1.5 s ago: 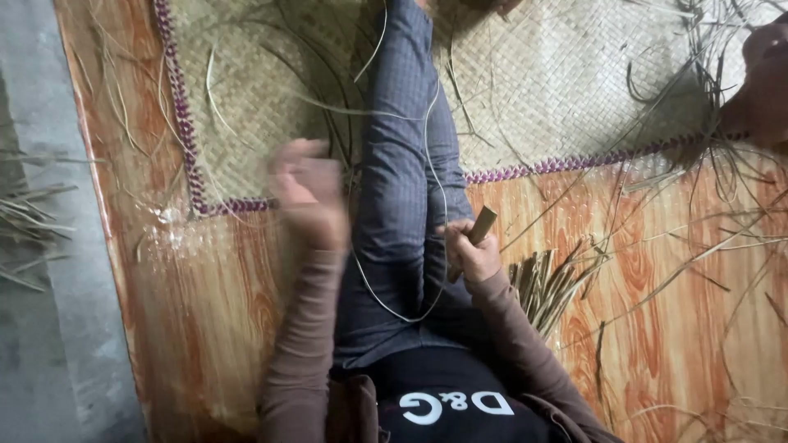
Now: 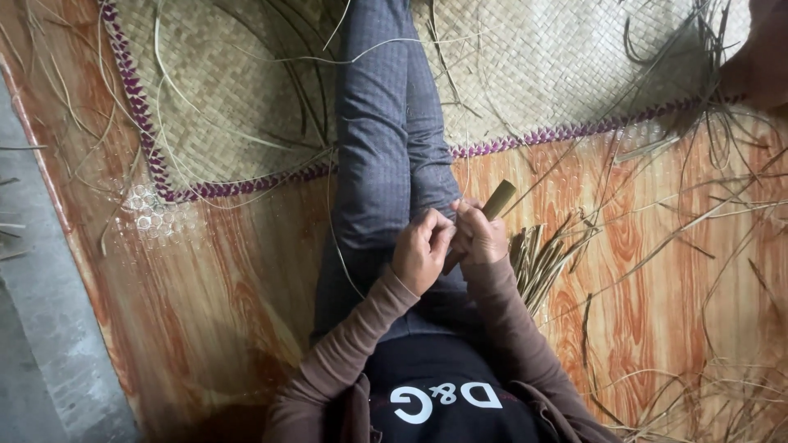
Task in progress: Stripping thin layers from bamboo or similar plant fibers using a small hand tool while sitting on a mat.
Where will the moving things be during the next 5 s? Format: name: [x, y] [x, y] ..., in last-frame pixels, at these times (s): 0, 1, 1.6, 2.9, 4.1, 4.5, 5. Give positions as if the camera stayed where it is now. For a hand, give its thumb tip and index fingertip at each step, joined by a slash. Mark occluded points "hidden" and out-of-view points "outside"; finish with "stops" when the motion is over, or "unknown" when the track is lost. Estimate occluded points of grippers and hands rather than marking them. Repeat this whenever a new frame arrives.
flat bamboo hand tool: [483, 218] [473, 226] [471, 221] [447, 257] [454, 251] [510, 224] [514, 230]
long thin pale fiber strip: [425, 273] [437, 280] [442, 261] [438, 289] [434, 289] [435, 278] [442, 259]
left hand: [454, 228]/[451, 231] [442, 192]/[440, 199] [445, 207]/[448, 206] [427, 114]/[424, 118] [459, 198]/[459, 198] [474, 216]/[474, 214] [464, 224]/[464, 224]
right hand: [465, 207]/[460, 205] [450, 218]/[445, 223] [451, 214]/[447, 220] [432, 269]/[428, 267] [432, 255]/[433, 258] [485, 210]/[483, 206] [493, 215]/[492, 215]

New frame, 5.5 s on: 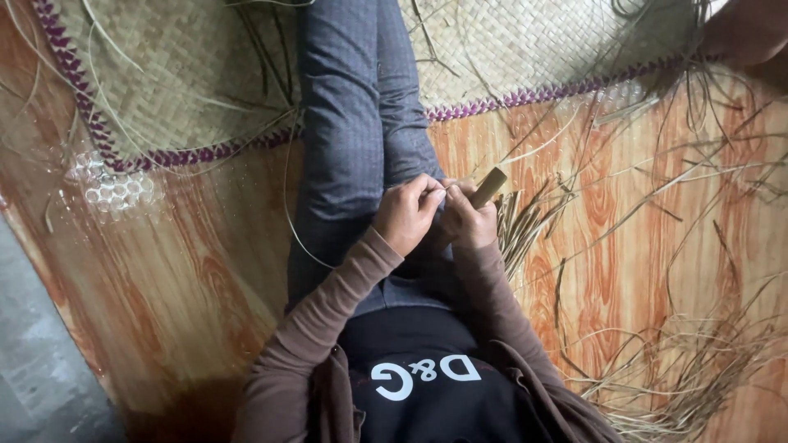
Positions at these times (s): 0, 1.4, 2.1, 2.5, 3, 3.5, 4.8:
flat bamboo hand tool: [477, 201] [473, 203] [485, 187] [485, 185] [471, 202] [463, 222] [463, 216]
long thin pale fiber strip: [419, 231] [415, 288] [388, 326] [365, 317] [400, 299] [413, 279] [402, 267]
left hand: [443, 194]/[442, 193] [440, 203]/[432, 209] [441, 229]/[435, 237] [445, 270]/[433, 278] [446, 173]/[443, 181] [422, 136]/[420, 145] [429, 196]/[428, 200]
right hand: [456, 188]/[450, 189] [449, 193]/[443, 193] [464, 178]/[464, 193] [466, 172]/[466, 194] [446, 195]/[439, 199] [436, 222]/[431, 224] [438, 218]/[433, 218]

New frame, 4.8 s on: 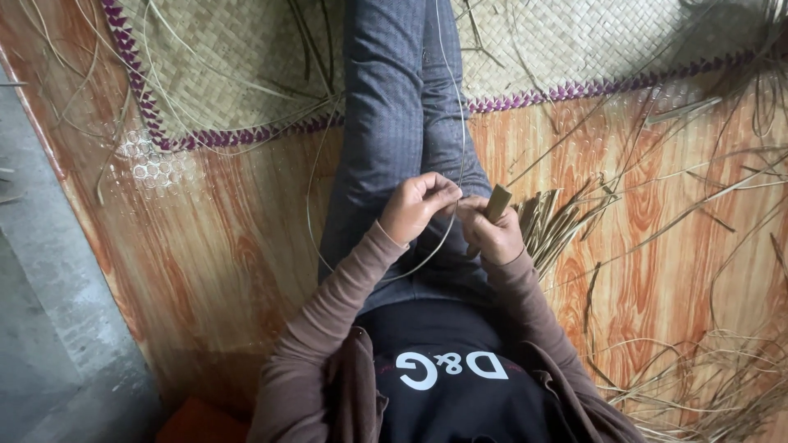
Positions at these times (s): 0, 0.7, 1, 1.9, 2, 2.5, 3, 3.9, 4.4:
flat bamboo hand tool: [491, 214] [493, 208] [481, 204] [437, 211] [430, 215] [511, 160] [505, 159] [508, 164] [517, 164]
long thin pale fiber strip: [425, 261] [430, 267] [440, 261] [419, 251] [414, 254] [425, 251] [431, 252] [421, 248] [407, 239]
left hand: [458, 191]/[457, 195] [463, 194]/[463, 192] [468, 191]/[470, 191] [452, 112]/[454, 111] [449, 103]/[451, 102] [479, 145]/[476, 138] [478, 143]/[477, 141] [476, 132]/[472, 133] [475, 172]/[471, 171]
right hand: [465, 214]/[460, 214] [469, 206]/[467, 208] [466, 204]/[459, 213] [423, 219]/[420, 226] [418, 227]/[416, 229] [479, 153]/[478, 149] [478, 153]/[472, 157] [481, 156]/[477, 162] [500, 143]/[495, 146]

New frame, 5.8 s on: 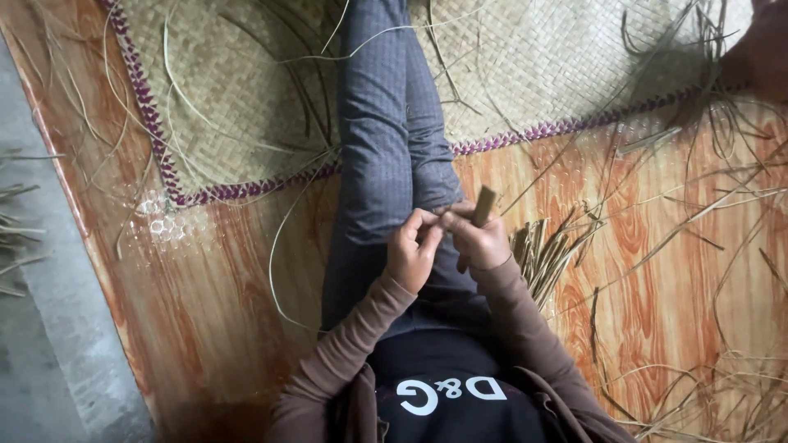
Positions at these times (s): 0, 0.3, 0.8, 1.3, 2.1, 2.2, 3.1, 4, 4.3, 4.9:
flat bamboo hand tool: [478, 219] [476, 218] [477, 215] [476, 222] [483, 241] [482, 240] [457, 241] [461, 240] [467, 241] [475, 237]
long thin pale fiber strip: [369, 314] [368, 318] [368, 322] [394, 316] [417, 297] [417, 294] [411, 307] [408, 314] [410, 310] [383, 313]
left hand: [444, 222]/[444, 227] [444, 222]/[444, 225] [448, 226]/[447, 231] [445, 214]/[447, 211] [431, 184]/[443, 189] [453, 219]/[455, 220] [427, 233]/[428, 233] [426, 232]/[430, 235] [438, 243]/[431, 235] [436, 243]/[436, 245]
right hand: [445, 217]/[445, 216] [454, 211]/[454, 213] [457, 206]/[454, 207] [451, 221]/[449, 225] [454, 248]/[452, 246] [452, 247]/[453, 247] [436, 249]/[435, 252] [439, 243]/[439, 253] [443, 243]/[437, 240] [451, 229]/[446, 227]

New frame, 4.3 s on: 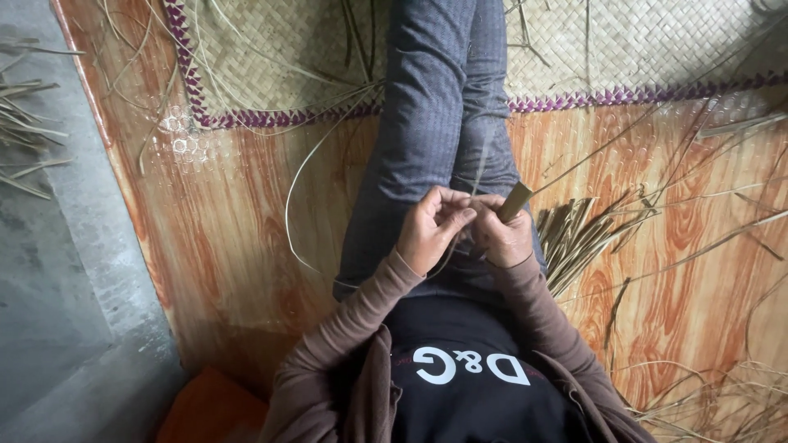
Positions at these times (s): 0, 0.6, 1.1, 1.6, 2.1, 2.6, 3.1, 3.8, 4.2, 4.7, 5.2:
long thin pale fiber strip: [431, 276] [404, 275] [422, 272] [417, 274] [426, 277] [422, 277] [422, 276] [420, 281] [419, 276] [414, 291] [412, 276]
left hand: [474, 211]/[466, 200] [473, 212]/[472, 214] [478, 210]/[478, 213] [478, 215]/[475, 217] [474, 200]/[474, 203] [472, 191]/[473, 199] [481, 201]/[475, 201] [467, 204]/[468, 201] [469, 190]/[474, 192] [480, 170]/[484, 170] [479, 187]/[479, 189]
right hand: [478, 211]/[472, 206] [490, 197]/[484, 195] [487, 205]/[480, 198] [488, 204]/[479, 203] [480, 212]/[478, 218] [480, 214]/[474, 214] [480, 210]/[478, 208] [473, 210]/[472, 213] [468, 209]/[467, 218] [462, 216]/[462, 219] [478, 200]/[477, 207]

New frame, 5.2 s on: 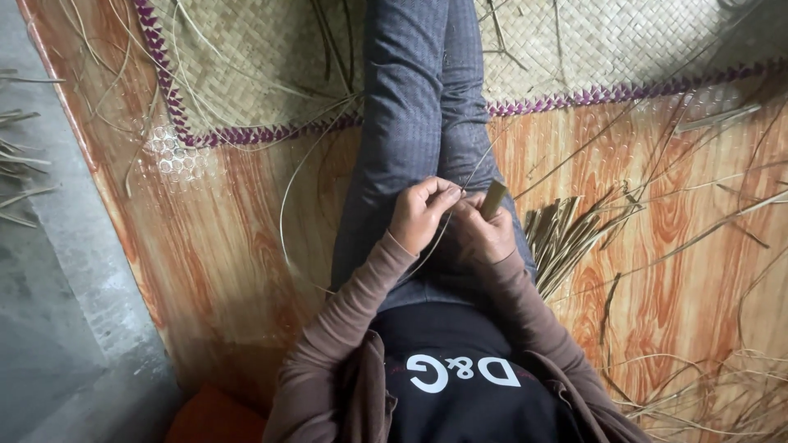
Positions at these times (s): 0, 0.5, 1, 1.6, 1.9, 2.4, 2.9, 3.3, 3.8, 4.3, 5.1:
flat bamboo hand tool: [489, 208] [506, 208] [502, 204] [509, 198] [525, 192] [492, 209] [489, 213] [490, 212] [490, 212] [488, 211] [471, 208]
long thin pale fiber strip: [400, 283] [351, 293] [340, 295] [335, 297] [330, 296] [347, 299] [418, 274] [413, 278] [413, 282] [415, 277] [412, 287]
left hand: [460, 191]/[461, 193] [462, 200]/[459, 209] [469, 205]/[464, 209] [475, 230]/[468, 234] [473, 242]/[467, 247] [453, 213]/[453, 217] [451, 204]/[450, 204] [456, 204]/[455, 205] [454, 197]/[455, 200] [453, 203]/[452, 203] [448, 183]/[451, 185]
right hand: [461, 204]/[461, 211] [476, 202]/[475, 199] [475, 199]/[469, 199] [483, 191]/[479, 187] [507, 179]/[503, 174] [465, 206]/[459, 203] [461, 216]/[460, 214] [458, 213]/[458, 213] [461, 213]/[459, 214] [457, 210]/[456, 213] [448, 213]/[445, 217]

